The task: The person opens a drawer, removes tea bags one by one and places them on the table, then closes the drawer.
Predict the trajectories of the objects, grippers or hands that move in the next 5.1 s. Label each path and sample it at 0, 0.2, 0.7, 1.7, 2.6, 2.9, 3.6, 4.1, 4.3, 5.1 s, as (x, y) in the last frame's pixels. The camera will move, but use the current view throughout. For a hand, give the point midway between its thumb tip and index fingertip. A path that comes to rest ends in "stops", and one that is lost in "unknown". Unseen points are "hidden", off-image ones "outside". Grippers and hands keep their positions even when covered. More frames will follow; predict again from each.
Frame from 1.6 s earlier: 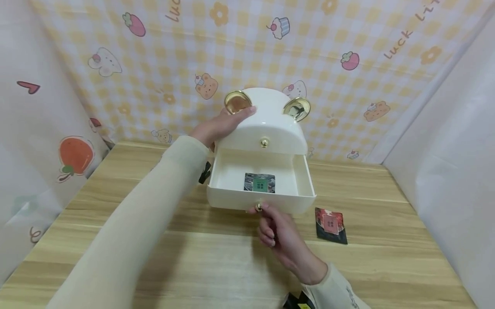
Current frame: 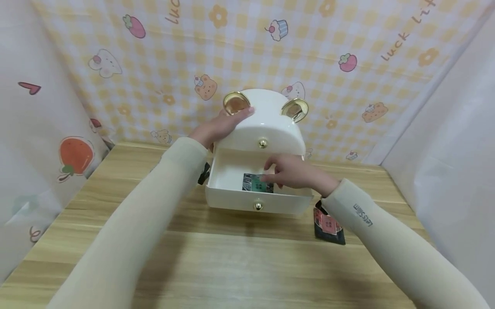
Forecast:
green and black tea bag: (258, 184) (258, 184) (257, 184) (255, 183) (293, 168) (317, 175) (358, 212) (361, 225) (361, 227) (354, 229)
right hand: (260, 177) (260, 177) (260, 179) (260, 184) (306, 160) (331, 165) (366, 203) (368, 218) (366, 220) (356, 223)

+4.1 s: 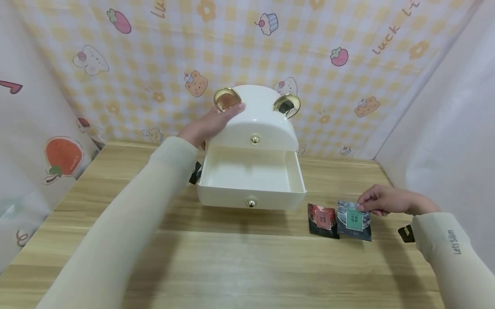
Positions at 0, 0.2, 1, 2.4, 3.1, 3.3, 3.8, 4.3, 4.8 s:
left hand: (242, 109) (241, 109) (241, 106) (241, 107) (239, 104) (239, 104) (237, 102) (234, 100) (240, 106)
right hand: (361, 213) (359, 215) (349, 218) (325, 211) (281, 222) (269, 224) (246, 217) (244, 208) (246, 205)

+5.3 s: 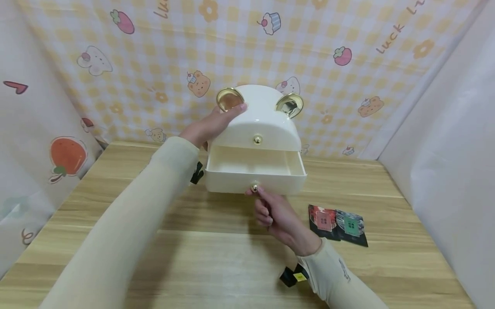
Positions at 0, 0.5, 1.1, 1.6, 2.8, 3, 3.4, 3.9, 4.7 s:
white rectangular drawer with gold knob: (255, 177) (253, 169) (253, 162) stops
left hand: (243, 107) (240, 102) (235, 103) (234, 103) (239, 103) (241, 103) (238, 99) stops
right hand: (249, 191) (246, 181) (248, 171) (247, 165) (248, 180) stops

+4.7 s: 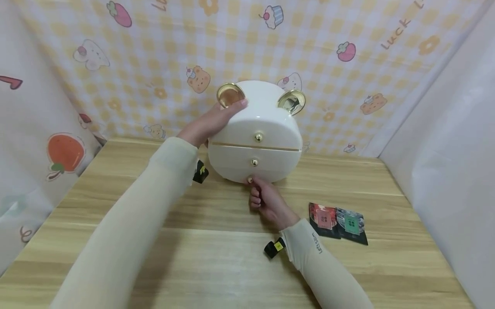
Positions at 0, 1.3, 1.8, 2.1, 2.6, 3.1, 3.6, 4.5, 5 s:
white curved drawer with gold knob: (251, 177) (251, 175) (249, 176) (249, 179) (249, 186) (249, 194) (250, 201) stops
left hand: (241, 94) (242, 98) (242, 100) (237, 98) (241, 101) stops
right hand: (245, 180) (246, 177) (246, 179) (246, 183) (245, 193) (244, 202) (245, 210) (260, 189) (253, 192)

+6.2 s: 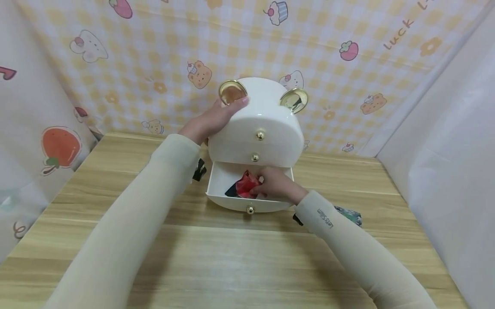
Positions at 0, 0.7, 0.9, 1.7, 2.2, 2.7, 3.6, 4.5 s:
bright red and black tea bag: (244, 186) (248, 181) (259, 178) (334, 185) (368, 212) (384, 229) (376, 231) (374, 232)
right hand: (249, 191) (255, 184) (268, 179) (345, 175) (376, 198) (389, 216) (375, 220) (357, 200)

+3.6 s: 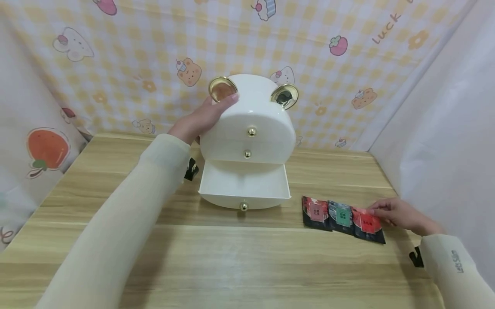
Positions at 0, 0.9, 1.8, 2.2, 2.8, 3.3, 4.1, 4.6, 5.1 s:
white curved drawer with gold knob: (244, 197) (244, 197) (244, 197) (244, 197) (244, 197) (244, 195) (245, 184) (245, 178) (245, 175)
right hand: (368, 214) (349, 195) (282, 208) (254, 212) (238, 210) (237, 205) (238, 194) (238, 186) (238, 182)

